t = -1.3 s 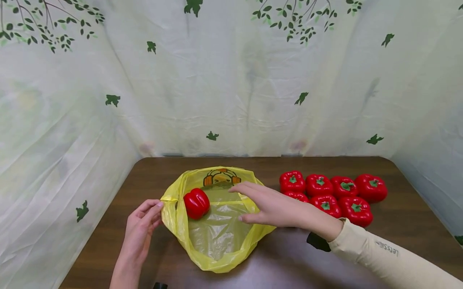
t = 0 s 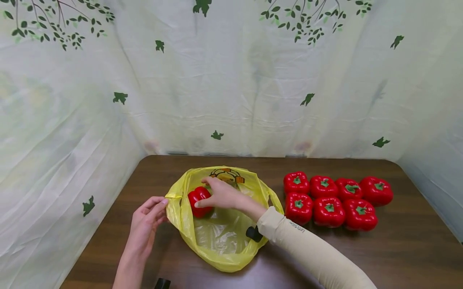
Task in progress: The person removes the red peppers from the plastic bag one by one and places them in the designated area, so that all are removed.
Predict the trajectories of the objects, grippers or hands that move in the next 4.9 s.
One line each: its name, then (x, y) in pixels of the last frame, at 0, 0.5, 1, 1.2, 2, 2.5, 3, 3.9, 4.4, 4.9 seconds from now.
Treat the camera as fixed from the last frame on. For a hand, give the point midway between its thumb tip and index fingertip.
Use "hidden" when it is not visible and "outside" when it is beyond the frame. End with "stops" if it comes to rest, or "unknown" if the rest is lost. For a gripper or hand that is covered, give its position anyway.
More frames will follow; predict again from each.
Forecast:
red bell pepper: (200, 201) (200, 201) (203, 200) (205, 193) (215, 187) (228, 190) (247, 195) (300, 193) (343, 197) (386, 203)
right hand: (191, 192) (192, 197) (197, 194) (199, 190) (211, 184) (225, 190) (244, 196) (299, 198) (342, 202) (384, 208)

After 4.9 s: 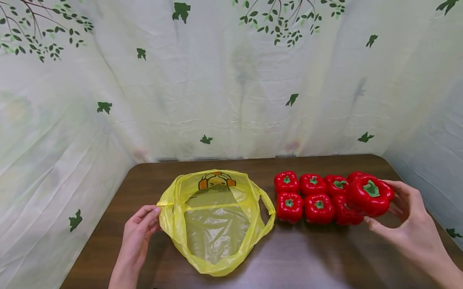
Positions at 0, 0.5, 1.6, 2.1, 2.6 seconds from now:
red bell pepper: (370, 196) (390, 202) (383, 213) (377, 211) hidden
right hand: (369, 201) (389, 203) (379, 214) (367, 212) unknown

